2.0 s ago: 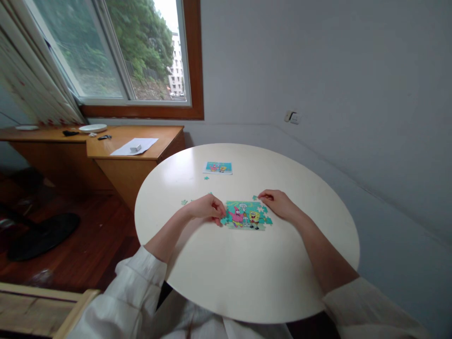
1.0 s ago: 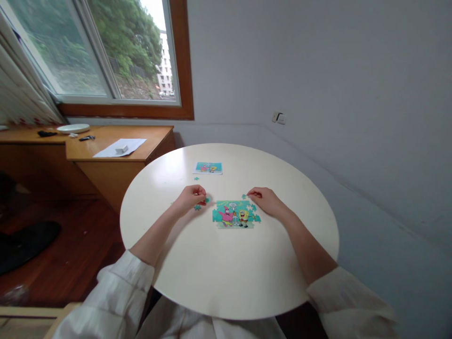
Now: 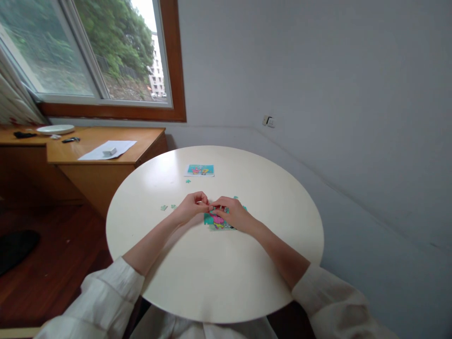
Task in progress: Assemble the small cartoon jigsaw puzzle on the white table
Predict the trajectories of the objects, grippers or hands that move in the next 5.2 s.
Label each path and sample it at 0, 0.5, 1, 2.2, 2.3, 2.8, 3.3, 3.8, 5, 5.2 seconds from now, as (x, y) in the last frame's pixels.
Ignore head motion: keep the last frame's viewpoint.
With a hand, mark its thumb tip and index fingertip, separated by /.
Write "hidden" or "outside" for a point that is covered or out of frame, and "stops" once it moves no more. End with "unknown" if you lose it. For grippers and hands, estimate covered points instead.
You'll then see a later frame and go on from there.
small turquoise jigsaw piece: (210, 205) (240, 195) (240, 195) (242, 203) stops
left hand: (214, 208)/(205, 204) (211, 206)/(206, 206) (208, 208)/(207, 207) (210, 216)/(210, 214) (210, 216)/(210, 214) (209, 215)/(210, 214) (209, 215)/(210, 214) (209, 215)/(210, 214) (203, 201)/(203, 203) (190, 186)/(188, 190)
right hand: (214, 212)/(208, 210) (239, 195)/(239, 194) (242, 196)/(239, 195) (242, 202)/(241, 202) stops

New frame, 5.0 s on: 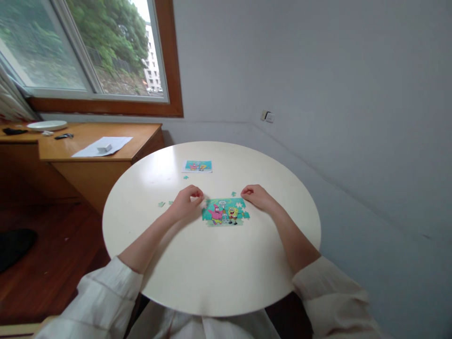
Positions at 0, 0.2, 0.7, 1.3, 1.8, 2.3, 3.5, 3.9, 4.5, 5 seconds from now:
small turquoise jigsaw piece: (190, 194) (190, 194) (190, 194) (189, 193) (190, 193) (197, 192) (215, 201) (228, 195) (241, 195) (245, 203)
left hand: (203, 197)/(202, 199) (189, 183)/(187, 187) (172, 181)/(177, 182) (189, 195)/(191, 193) (188, 195)/(190, 193) (196, 192)/(194, 192) (215, 204)/(210, 201) (212, 200)/(208, 200) (209, 198)/(209, 200) (208, 202)/(208, 204)
right hand: (242, 196)/(242, 197) (243, 196)/(242, 197) (243, 195)/(243, 196) (243, 194)/(243, 196) (243, 195)/(242, 196) (242, 192)/(241, 194) (217, 204)/(217, 201) (228, 196)/(228, 194) (241, 193)/(242, 192) (246, 206)/(245, 205)

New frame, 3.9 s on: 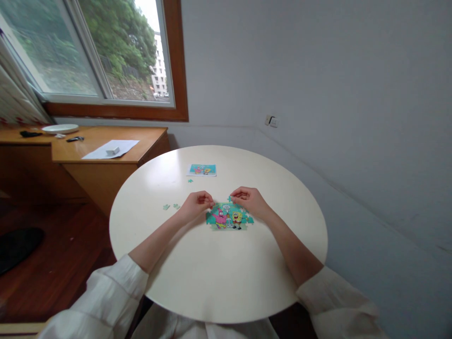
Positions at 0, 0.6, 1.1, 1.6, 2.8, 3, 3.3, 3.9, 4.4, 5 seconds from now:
small turquoise jigsaw piece: (230, 199) (243, 200) (248, 208) (248, 211) (249, 211) (249, 211) (248, 211) (248, 211) (248, 211) hidden
left hand: (215, 204)/(211, 203) (212, 202)/(212, 204) (211, 206)/(211, 207) (212, 212)/(211, 211) (214, 216)/(211, 213) (214, 215)/(211, 213) (212, 213)/(210, 212) (193, 190)/(191, 193) (179, 189)/(177, 191) (184, 194)/(181, 198)
right hand: (230, 200)/(231, 198) (244, 197)/(244, 196) (248, 211)/(248, 210) (249, 213)/(249, 213) (248, 214)/(250, 213) (248, 214)/(250, 212) (247, 208)/(251, 208) (245, 197)/(248, 199) (243, 197)/(250, 200) (240, 198)/(254, 200)

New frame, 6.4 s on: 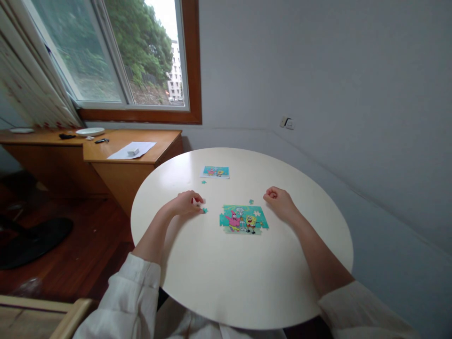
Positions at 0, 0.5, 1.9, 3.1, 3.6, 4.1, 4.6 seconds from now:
small turquoise jigsaw piece: (204, 210) (206, 209) (196, 194) (190, 197) stops
left hand: (203, 211)/(201, 205) (202, 212)/(205, 210) (196, 193)/(194, 193) (190, 195)/(189, 195) (189, 196)/(188, 196) (189, 197)/(188, 196) (183, 191)/(183, 193)

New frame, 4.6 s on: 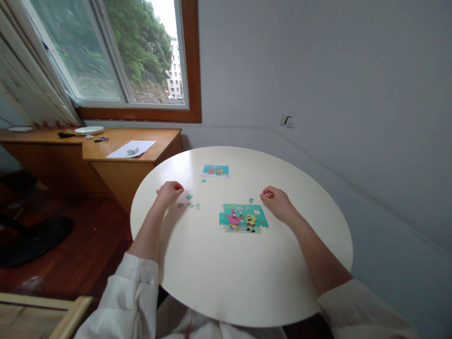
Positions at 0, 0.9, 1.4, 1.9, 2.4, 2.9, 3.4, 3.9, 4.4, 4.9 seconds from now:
small turquoise jigsaw piece: (189, 196) (189, 196) (190, 196) (197, 194) (224, 202) (239, 203) (256, 207) (256, 210) stops
left hand: (183, 190)/(183, 192) (179, 192)/(183, 194) (191, 197)/(189, 197) (195, 196)/(195, 195) (226, 206)/(220, 204) (230, 209)/(223, 207) (227, 211)/(222, 212) stops
right hand: (262, 197)/(262, 198) (262, 197)/(262, 198) (261, 197)/(262, 198) (261, 197)/(261, 198) (237, 203)/(232, 200) (241, 204)/(237, 200) (254, 208)/(255, 208) stops

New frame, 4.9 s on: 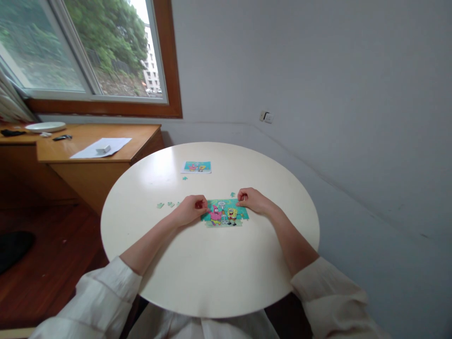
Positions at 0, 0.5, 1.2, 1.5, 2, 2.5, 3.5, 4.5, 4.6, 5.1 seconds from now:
small turquoise jigsaw piece: (185, 178) (185, 178) (185, 178) (186, 179) (187, 180) (189, 181) (189, 189) stops
small turquoise jigsaw piece: (232, 194) (232, 194) (232, 194) (234, 193) (234, 194) (239, 196) (238, 190) (205, 196) (204, 197) (202, 202)
left hand: (208, 211)/(205, 211) (203, 198)/(199, 201) (178, 184)/(184, 180) (186, 186)/(191, 180) (184, 184)/(187, 186) (186, 185)/(188, 183) (190, 189)/(190, 187) stops
right hand: (237, 206)/(239, 203) (239, 195)/(244, 195) (241, 191)/(239, 192) (239, 193)/(231, 192) (238, 195)/(231, 195) (240, 196)/(238, 196) (239, 191)/(237, 191) (206, 196)/(200, 191) (205, 197)/(200, 193) (202, 200)/(198, 200)

